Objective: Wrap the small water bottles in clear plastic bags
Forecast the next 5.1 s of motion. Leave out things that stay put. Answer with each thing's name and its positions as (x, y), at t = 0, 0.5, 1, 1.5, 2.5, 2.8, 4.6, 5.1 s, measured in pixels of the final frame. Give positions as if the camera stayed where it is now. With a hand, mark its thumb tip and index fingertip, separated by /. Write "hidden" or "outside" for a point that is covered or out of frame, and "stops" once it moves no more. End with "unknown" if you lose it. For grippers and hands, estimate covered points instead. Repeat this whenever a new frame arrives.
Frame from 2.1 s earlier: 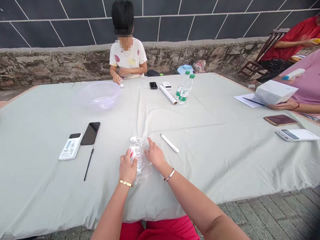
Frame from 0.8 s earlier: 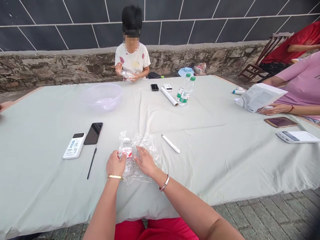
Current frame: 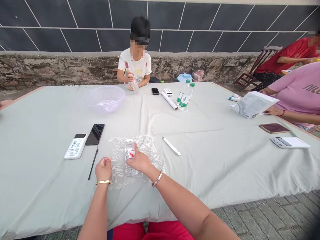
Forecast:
small water bottle with red label: (130, 157) (139, 159) (155, 129) (160, 124) (153, 99) stops
small water bottle with red label: (132, 81) (132, 81) (132, 81) (132, 81) (132, 81) (132, 81) (132, 81) (127, 93)
clear plastic wrap: (131, 161) (134, 165) (133, 161) (126, 158) (128, 160) (129, 153) hidden hidden
clear plastic wrap: (132, 82) (132, 82) (132, 82) (132, 82) (132, 82) (132, 82) (132, 82) (126, 92)
left hand: (111, 157)/(111, 160) (120, 166)/(121, 162) (119, 167)/(118, 172) (110, 164)/(108, 169) (123, 144)/(121, 147) (125, 144)/(128, 153) (147, 159)/(148, 165) (148, 154)/(149, 158)
right hand: (128, 161)/(134, 143) (137, 162)/(144, 144) (152, 133)/(159, 121) (155, 128)/(163, 119) (134, 160)/(138, 165) (136, 145)/(142, 153) (136, 108)/(141, 105) (134, 108)/(139, 106)

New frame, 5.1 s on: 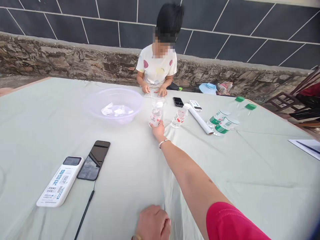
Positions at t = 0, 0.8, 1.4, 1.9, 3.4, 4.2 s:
small water bottle with red label: (157, 115) outside outside outside outside outside
clear plastic wrap: (157, 115) outside outside outside outside outside
white utility knife: (220, 222) (220, 222) (194, 229) outside hidden hidden
left hand: (171, 220)/(171, 229) outside outside/(156, 237) (148, 236)/(154, 231) outside/(149, 234) outside
right hand: (151, 124)/(157, 121) (186, 239)/(185, 238) (194, 225)/(186, 214) outside outside outside

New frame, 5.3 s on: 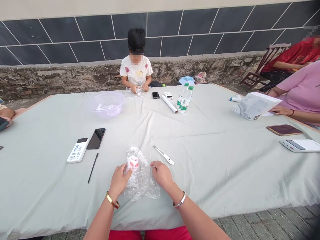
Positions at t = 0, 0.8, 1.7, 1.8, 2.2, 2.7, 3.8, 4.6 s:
small water bottle with red label: (133, 167) (121, 166) (131, 163) (133, 164) (150, 152) (151, 135) stops
clear plastic wrap: (142, 175) (139, 173) (130, 175) (130, 175) (126, 169) (130, 170) (124, 183) (134, 180)
left hand: (130, 168)/(127, 164) (114, 164)/(115, 170) (111, 164)/(111, 167) (108, 165)/(109, 168) (101, 169)/(102, 170) (113, 170)/(114, 164) (117, 177)/(115, 176) (132, 170)/(132, 172)
right hand: (157, 167)/(151, 167) (158, 168)/(153, 169) (128, 168)/(137, 151) (130, 167)/(139, 151) (148, 157)/(155, 141) (148, 143)/(157, 129) (138, 173)/(134, 172) (132, 172)/(130, 166)

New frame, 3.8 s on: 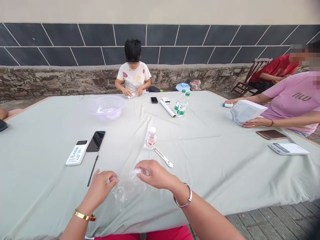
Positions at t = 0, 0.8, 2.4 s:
small water bottle with red label: (150, 139) (150, 139) (150, 110)
clear plastic wrap: (126, 185) (136, 181) (129, 159)
left hand: (119, 179)/(116, 178) (134, 172)/(133, 174) (128, 152)/(127, 152)
right hand: (140, 174)/(136, 174) (134, 173)/(132, 167) (149, 117)/(155, 115)

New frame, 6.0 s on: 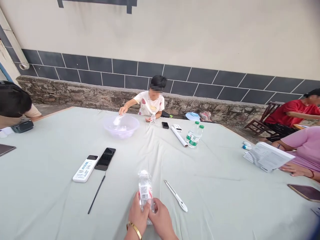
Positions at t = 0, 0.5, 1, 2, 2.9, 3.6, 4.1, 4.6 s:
small water bottle with red label: (145, 191) (143, 210) (146, 208) (149, 211) (151, 214) (152, 212) (152, 208) (147, 195)
clear plastic wrap: (145, 191) (144, 213) (147, 211) (150, 215) (156, 215) (159, 222) (157, 215) (156, 213)
white utility knife: (176, 196) (174, 196) (158, 180) (177, 187) (180, 191) stops
left hand: (150, 201)/(145, 193) (142, 199)/(140, 204) (142, 200)/(140, 205) (143, 204)/(141, 202) (143, 207)/(142, 204) (141, 200)/(142, 202) (148, 204)/(143, 202) (145, 208)/(142, 190)
right hand: (148, 205)/(149, 207) (175, 190)/(178, 185) (162, 182)/(161, 182) (176, 193)/(175, 186) (154, 202)/(154, 211) (161, 216)/(161, 221) (152, 211)/(150, 196) (148, 217)/(148, 200)

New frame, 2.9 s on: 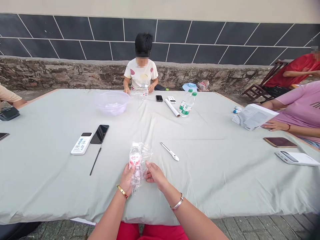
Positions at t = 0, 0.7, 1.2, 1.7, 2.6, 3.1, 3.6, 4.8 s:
small water bottle with red label: (135, 165) (136, 165) (136, 164) (132, 156) (118, 163) (121, 160) (140, 161) (153, 148)
clear plastic wrap: (140, 165) (142, 170) (140, 168) (140, 168) (135, 168) (132, 171) (137, 170) (136, 168)
left hand: (136, 164)/(136, 163) (134, 160)/(136, 162) (141, 163)/(138, 162) (139, 166)/(136, 154) (112, 161)/(115, 163) (113, 165)/(114, 160) (118, 165)/(120, 163) (118, 161)/(116, 163)
right hand: (146, 161)/(146, 167) (153, 170)/(153, 173) (145, 167)/(143, 158) (142, 172)/(143, 161) (150, 164)/(149, 157) (116, 166)/(125, 150) (142, 161)/(139, 157) (150, 157)/(152, 147)

